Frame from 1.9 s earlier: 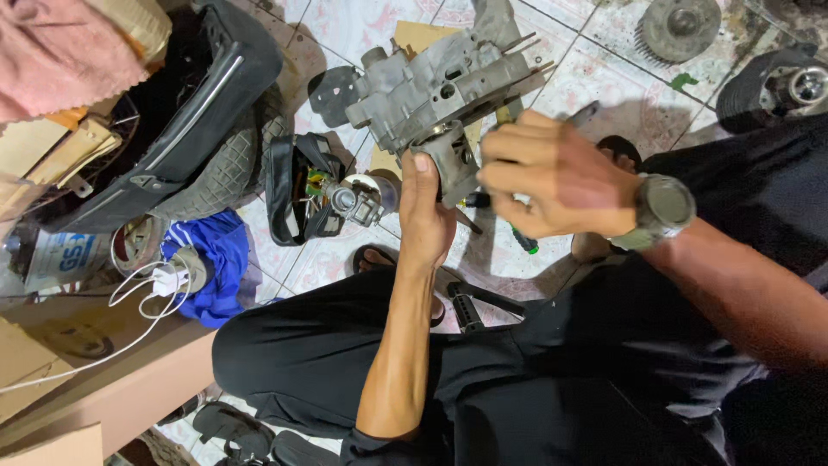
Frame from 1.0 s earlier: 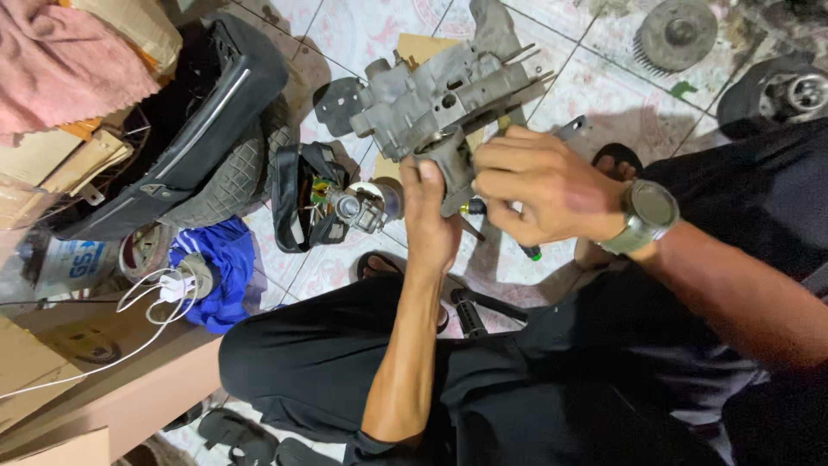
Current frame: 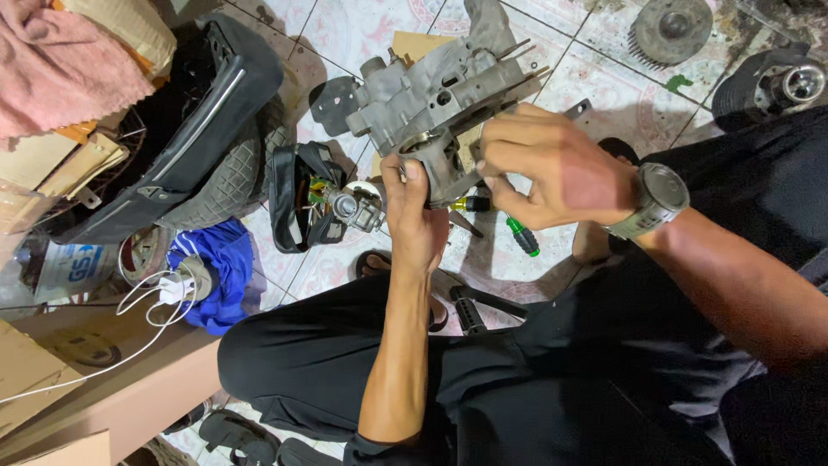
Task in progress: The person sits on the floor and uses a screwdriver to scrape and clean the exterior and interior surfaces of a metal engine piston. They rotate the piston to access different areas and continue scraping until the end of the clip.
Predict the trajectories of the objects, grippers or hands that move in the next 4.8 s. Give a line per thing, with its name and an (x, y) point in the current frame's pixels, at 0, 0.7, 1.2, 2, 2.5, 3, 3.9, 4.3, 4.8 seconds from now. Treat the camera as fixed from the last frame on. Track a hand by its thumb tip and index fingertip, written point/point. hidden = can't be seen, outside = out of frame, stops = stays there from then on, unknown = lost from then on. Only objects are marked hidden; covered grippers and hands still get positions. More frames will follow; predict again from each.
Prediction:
left hand: (411, 168)/(410, 155) (414, 162)/(413, 160) (412, 159)/(416, 162) (413, 162)/(412, 162) (417, 163)/(405, 160) (405, 162)/(407, 160) (399, 165)/(423, 129) stops

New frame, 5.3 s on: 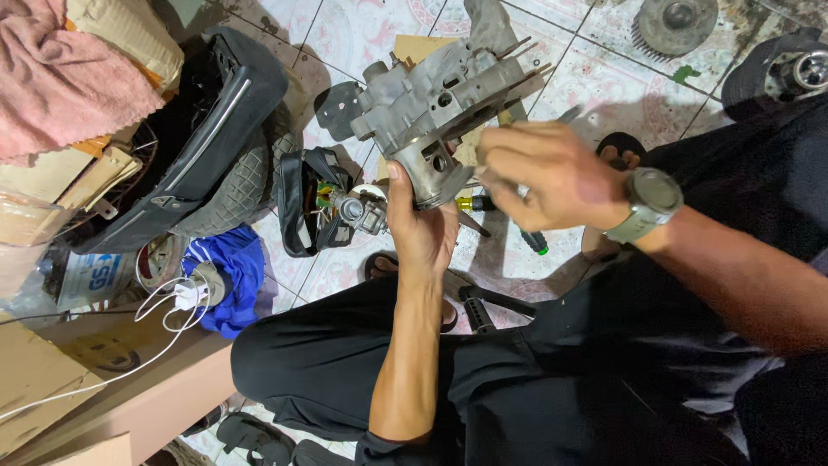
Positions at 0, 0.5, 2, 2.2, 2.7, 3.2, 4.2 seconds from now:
metal engine piston: (431, 170) (430, 171) (441, 168) (442, 170) (447, 175) (451, 179) (440, 174)
flat metal scraper blade: (475, 175) (473, 176) (471, 166) (468, 167) (474, 186) (479, 180) (463, 163)
left hand: (392, 165)/(417, 135) (391, 166)/(412, 133) (410, 161)/(419, 162) (409, 163)/(419, 166) (418, 161)/(429, 157) (423, 169)/(436, 169) (402, 164)/(418, 170)
right hand: (495, 179)/(502, 189) (493, 179)/(504, 192) (495, 171)/(499, 175) (492, 166)/(500, 172) (495, 193)/(480, 194) (507, 188)/(484, 179) (492, 167)/(466, 162)

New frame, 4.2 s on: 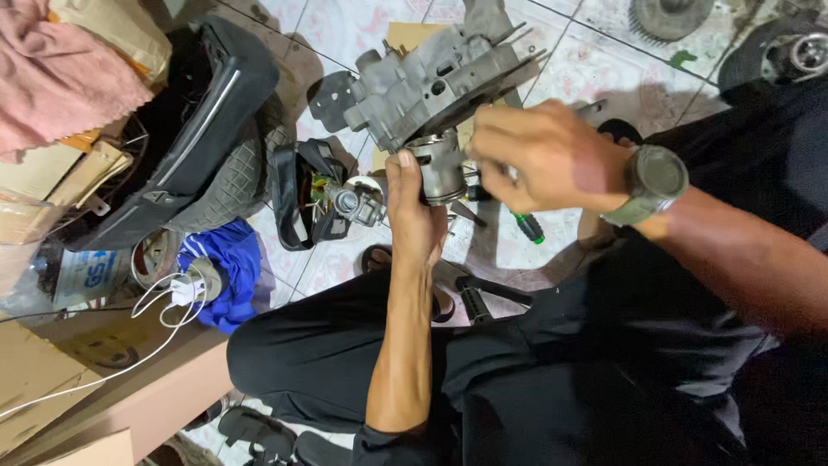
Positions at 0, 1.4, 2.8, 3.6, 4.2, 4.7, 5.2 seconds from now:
metal engine piston: (439, 168) (447, 174) (440, 162) (433, 161) (436, 162) (416, 169) (415, 171)
flat metal scraper blade: (462, 157) (479, 168) (472, 162) (477, 118) (472, 160) (453, 166) (451, 169)
left hand: (401, 158)/(417, 164) (423, 162)/(433, 153) (426, 146)/(410, 140) (418, 157)/(399, 138) (419, 163)/(405, 154) (411, 168)/(390, 162) (414, 176)/(390, 166)
right hand: (491, 161)/(465, 155) (506, 161)/(505, 167) (496, 168)/(496, 178) (506, 122)/(504, 123) (483, 174)/(500, 187) (467, 185)/(488, 198) (460, 179)/(488, 203)

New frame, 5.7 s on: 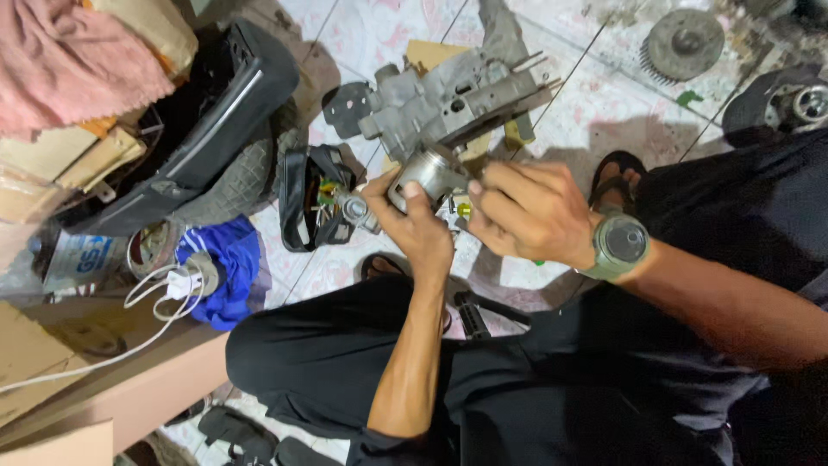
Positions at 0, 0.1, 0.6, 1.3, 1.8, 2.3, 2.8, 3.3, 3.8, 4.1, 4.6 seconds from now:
metal engine piston: (426, 181) (423, 179) (428, 186) (430, 187) (431, 184) (424, 172) (425, 174) (425, 180) (444, 179) stops
flat metal scraper blade: (463, 183) (464, 185) (473, 192) (471, 183) (481, 188) (494, 171) (468, 178) (479, 159) (464, 166) (470, 163) (463, 170)
left hand: (413, 183)/(399, 174) (411, 184)/(396, 173) (423, 193)/(400, 180) (432, 199)/(400, 185) (432, 193)/(401, 180) (383, 183)/(384, 167) (398, 178)/(397, 177) (384, 167)/(433, 169) (401, 164)/(457, 163) (408, 166)/(450, 165) (410, 170)/(436, 166)
right hand: (474, 195)/(501, 220) (474, 197)/(501, 219) (482, 199)/(510, 228) (480, 187)/(500, 216) (494, 190)/(520, 221) (506, 184)/(521, 202) (490, 180)/(512, 206) (502, 168)/(515, 186) (484, 168)/(493, 183) (494, 164)/(503, 178) (489, 170)/(493, 185)

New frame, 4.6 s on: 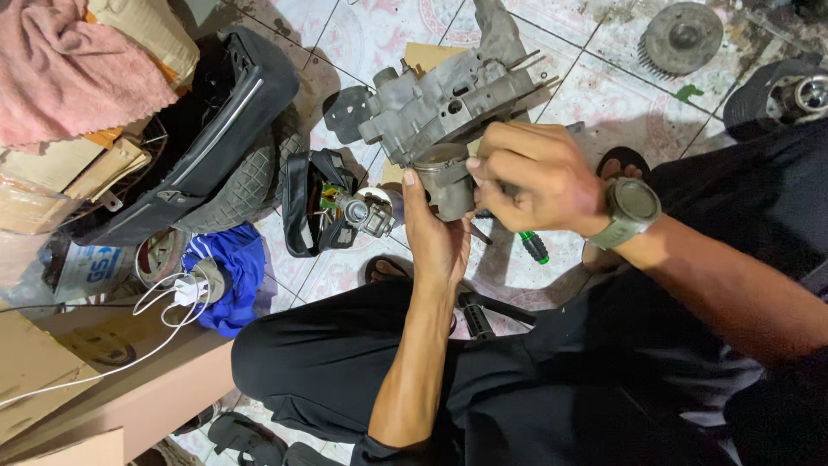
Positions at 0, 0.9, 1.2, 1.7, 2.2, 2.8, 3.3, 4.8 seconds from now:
metal engine piston: (444, 183) (440, 181) (443, 189) (454, 191) (452, 192) (453, 190) (439, 202) (448, 198)
flat metal scraper blade: (459, 170) (456, 170) (495, 135) (478, 168) (476, 169) (471, 178) (487, 161) (468, 186)
left hand: (408, 172)/(433, 167) (401, 171)/(440, 153) (389, 192)/(472, 182) (423, 183)/(466, 167) (429, 180)/(461, 176) (425, 178)/(459, 170) (398, 194)/(462, 176) (409, 184)/(459, 167)
right hand: (485, 169)/(490, 184) (486, 169)/(484, 181) (512, 142)/(519, 149) (499, 173)/(499, 175) (502, 172)/(502, 179) (491, 178)/(500, 184) (507, 166)/(512, 165) (490, 189)/(494, 198)

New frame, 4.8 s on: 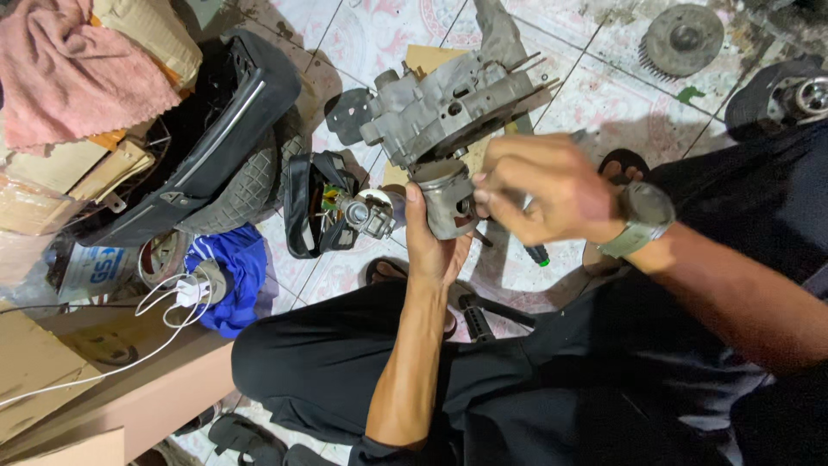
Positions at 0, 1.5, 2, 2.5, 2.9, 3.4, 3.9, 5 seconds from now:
flat metal scraper blade: (466, 188) (471, 183) (469, 177) (492, 169) (481, 176) (489, 119) (490, 141) (520, 205)
left hand: (408, 185)/(457, 169) (406, 190)/(443, 156) (407, 191)/(447, 159) (390, 193)/(460, 170) (392, 191)/(460, 178) (409, 198)/(445, 164) (486, 220)/(441, 186) (454, 237)/(432, 174)
right hand: (488, 191)/(492, 199) (492, 178)/(509, 190) (482, 175)/(489, 190) (515, 173)/(520, 172) (499, 172)/(512, 182) (509, 151)/(507, 111) (495, 214)/(493, 178) (492, 229)/(487, 183)

